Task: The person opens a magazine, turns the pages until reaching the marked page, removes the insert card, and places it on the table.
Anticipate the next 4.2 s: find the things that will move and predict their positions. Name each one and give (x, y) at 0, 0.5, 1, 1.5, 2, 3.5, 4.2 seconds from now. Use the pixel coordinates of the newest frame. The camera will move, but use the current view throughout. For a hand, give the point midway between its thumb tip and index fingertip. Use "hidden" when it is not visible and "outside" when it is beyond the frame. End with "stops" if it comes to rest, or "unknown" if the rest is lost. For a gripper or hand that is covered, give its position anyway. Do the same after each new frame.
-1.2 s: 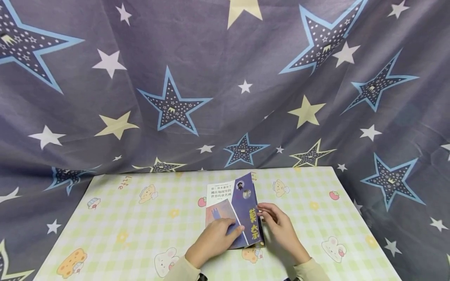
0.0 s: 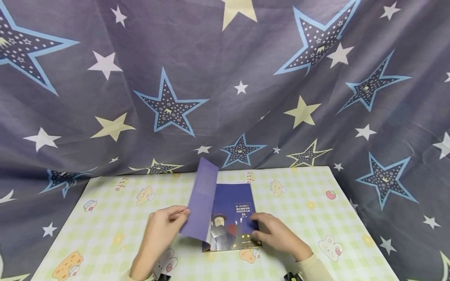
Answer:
illustrated magazine with purple cover: (219, 214) (203, 215) stops
left hand: (185, 209) (145, 219) (143, 224) (173, 222) (195, 220) (205, 215) (146, 224)
right hand: (245, 223) (235, 233) (232, 232) (233, 233) (235, 221) (227, 214) (227, 228)

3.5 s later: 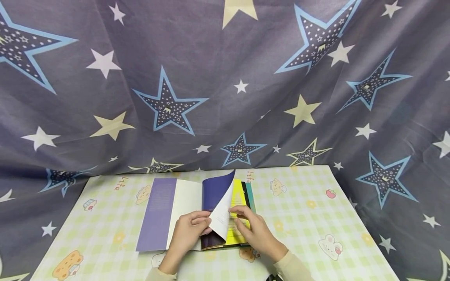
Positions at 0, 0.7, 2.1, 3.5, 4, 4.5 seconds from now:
left hand: (205, 215) (145, 223) (147, 224) (178, 218) (194, 217) (214, 215)
right hand: (227, 213) (227, 227) (224, 229) (228, 211) (225, 213) (222, 215)

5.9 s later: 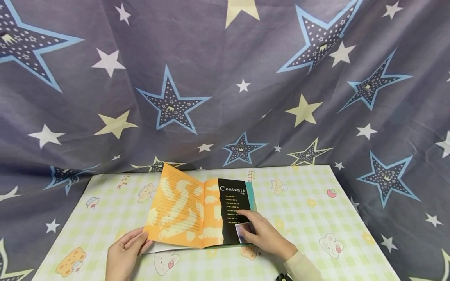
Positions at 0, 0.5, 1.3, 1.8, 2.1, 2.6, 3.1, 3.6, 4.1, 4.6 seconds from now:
left hand: (141, 229) (136, 236) (142, 227) (156, 222) (167, 218) (179, 217) (191, 213) (208, 213) (211, 213) (173, 216)
right hand: (233, 218) (230, 227) (229, 228) (235, 216) (234, 212) (232, 208) (230, 209) (227, 209) (226, 212) (236, 208)

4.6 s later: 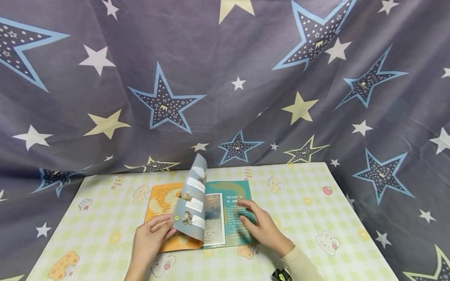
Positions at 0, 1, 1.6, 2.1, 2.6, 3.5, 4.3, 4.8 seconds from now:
left hand: (169, 217) (132, 240) (132, 238) (140, 230) (161, 218) (189, 213) (208, 215) (180, 217)
right hand: (232, 208) (232, 230) (233, 232) (236, 229) (241, 215) (230, 209) (219, 214) (230, 212)

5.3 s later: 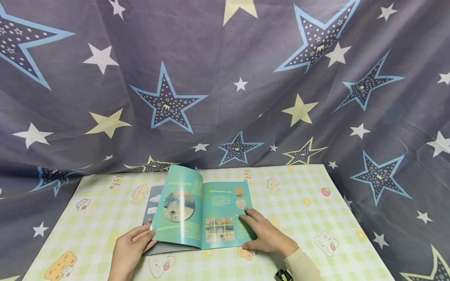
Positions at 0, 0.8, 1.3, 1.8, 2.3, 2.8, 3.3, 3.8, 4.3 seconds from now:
left hand: (150, 225) (138, 238) (137, 232) (149, 225) (173, 218) (200, 215) (210, 213) (191, 214) (154, 222)
right hand: (235, 227) (235, 231) (240, 219) (236, 212) (231, 210) (224, 213) (222, 214) (230, 214) (233, 227)

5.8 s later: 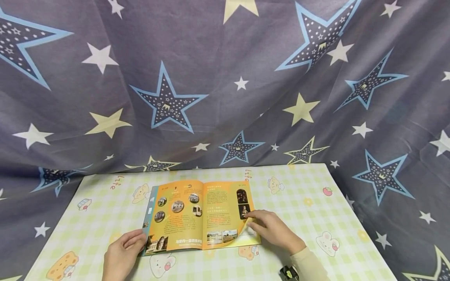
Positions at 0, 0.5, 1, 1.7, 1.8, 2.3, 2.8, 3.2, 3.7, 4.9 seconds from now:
left hand: (141, 230) (156, 221) (173, 216) (198, 215) (202, 216) (205, 215) (181, 216) (156, 223) (142, 234) (144, 227)
right hand: (239, 219) (240, 211) (234, 210) (223, 214) (220, 214) (218, 215) (229, 216) (234, 225) (234, 232) (239, 217)

